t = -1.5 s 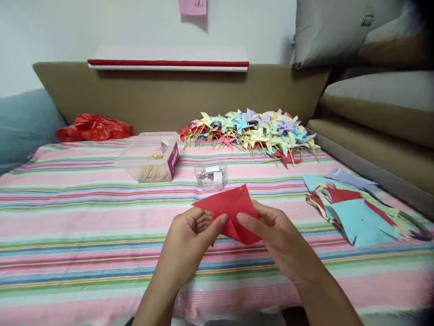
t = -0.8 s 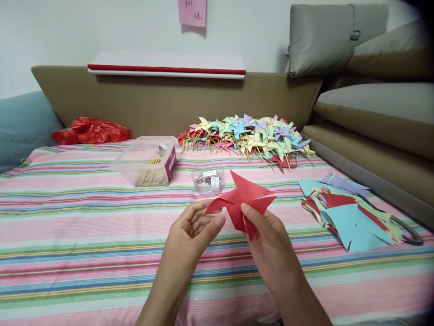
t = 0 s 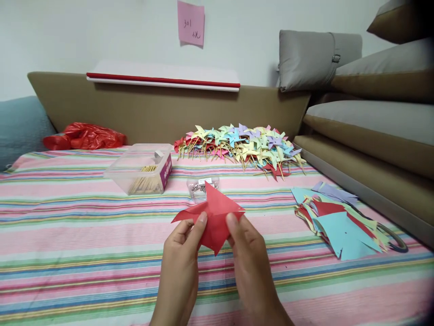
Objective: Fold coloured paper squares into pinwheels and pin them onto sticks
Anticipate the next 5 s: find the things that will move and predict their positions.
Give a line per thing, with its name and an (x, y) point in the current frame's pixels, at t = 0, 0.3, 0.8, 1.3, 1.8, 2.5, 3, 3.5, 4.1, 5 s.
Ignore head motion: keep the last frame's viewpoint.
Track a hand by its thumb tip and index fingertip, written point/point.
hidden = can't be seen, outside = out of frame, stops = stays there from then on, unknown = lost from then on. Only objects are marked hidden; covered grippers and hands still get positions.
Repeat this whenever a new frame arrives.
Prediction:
red paper pinwheel: (213, 216) (198, 215) (207, 215) (214, 220) (216, 221) (223, 229) (226, 231) (226, 215) (215, 217) (207, 217)
left hand: (209, 215)/(209, 220) (196, 212)/(195, 221) (206, 216)/(203, 232) (214, 220)/(210, 236) (217, 220)/(208, 243) (219, 229)/(207, 251) (224, 229)/(218, 245) (227, 223)/(224, 225) (213, 217)/(214, 227) (207, 218)/(208, 228)
right hand: (231, 214)/(219, 213) (226, 234)/(212, 224) (223, 226)/(221, 231) (222, 225)/(223, 232) (221, 225)/(224, 232) (229, 228)/(220, 224) (226, 229)/(224, 235) (230, 216)/(225, 214) (223, 218)/(217, 219) (224, 230)/(221, 233)

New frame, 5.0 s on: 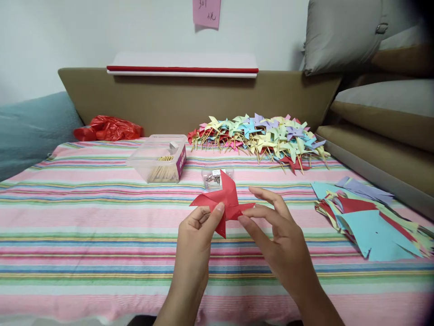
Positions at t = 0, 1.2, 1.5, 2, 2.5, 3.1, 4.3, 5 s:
red paper pinwheel: (224, 204) (233, 207) (232, 206) (161, 190) (134, 198) (126, 202) (179, 195) (216, 201)
left hand: (225, 204)/(225, 214) (236, 210)/(232, 226) (236, 210)/(228, 229) (162, 191)/(161, 201) (135, 199)/(142, 207) (125, 202)/(132, 212) (181, 198)/(177, 198) (221, 206)/(210, 209)
right hand: (242, 217)/(239, 220) (241, 213)/(241, 219) (240, 210)/(238, 219) (246, 204)/(242, 207) (206, 174)/(209, 173) (206, 180)/(208, 174) (293, 216)/(281, 199) (284, 210)/(281, 212)

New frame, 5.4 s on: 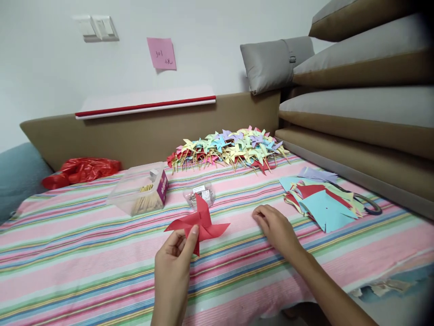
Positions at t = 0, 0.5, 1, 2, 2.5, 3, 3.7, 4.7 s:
red paper pinwheel: (198, 225) (216, 222) (219, 225) (223, 226) (227, 225) (231, 223) (227, 231) (225, 242)
left hand: (199, 228)/(198, 239) (218, 228)/(216, 240) (221, 229)/(221, 235) (224, 231)/(225, 233) (227, 234)/(227, 227) (230, 233)/(228, 228) (224, 233)/(223, 231) (211, 246)/(218, 238)
right hand: (257, 214)/(255, 221) (225, 236)/(223, 242) (228, 232)/(222, 236) (230, 232)/(227, 238) (231, 232)/(230, 235) (234, 228)/(237, 211) (231, 230)/(229, 226) (237, 235)/(231, 239)

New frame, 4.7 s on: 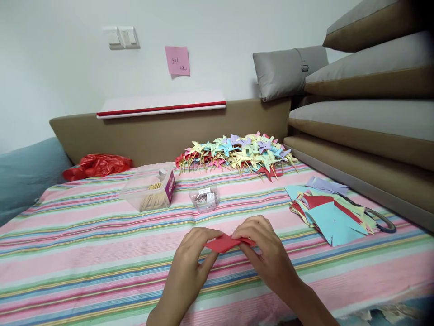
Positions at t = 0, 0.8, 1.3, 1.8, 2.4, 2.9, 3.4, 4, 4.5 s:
red paper pinwheel: (228, 243) (230, 228) (217, 216) (214, 218) (236, 240) (229, 237) (229, 241) (231, 243) (231, 236)
thin wooden stick: hidden hidden hidden (157, 161) (218, 230) (219, 229) (222, 231) (224, 232) (226, 231)
right hand: (241, 237)/(234, 240) (236, 229)/(235, 233) (221, 220)/(221, 222) (221, 224)/(220, 224) (242, 238)/(244, 238) (236, 234)/(231, 233) (237, 237)/(233, 233) (236, 238)/(235, 238) (239, 234)/(237, 234)

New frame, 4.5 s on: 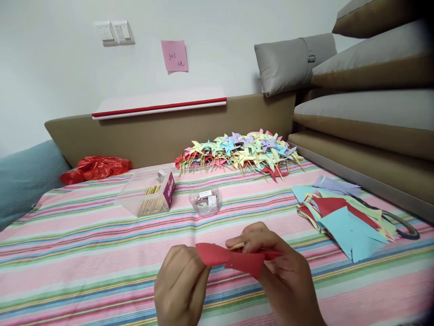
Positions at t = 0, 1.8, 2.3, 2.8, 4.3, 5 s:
red paper pinwheel: (237, 259) (268, 194) (256, 129) (270, 141) stops
thin wooden stick: (230, 249) (249, 223) hidden hidden hidden hidden
left hand: (204, 258)/(215, 267) (229, 263)/(233, 270) unknown
right hand: (246, 255)/(244, 257) (242, 223)/(233, 229) (255, 136)/(255, 140) (268, 229)/(286, 243) (246, 267)/(259, 212) (258, 261)/(268, 206)

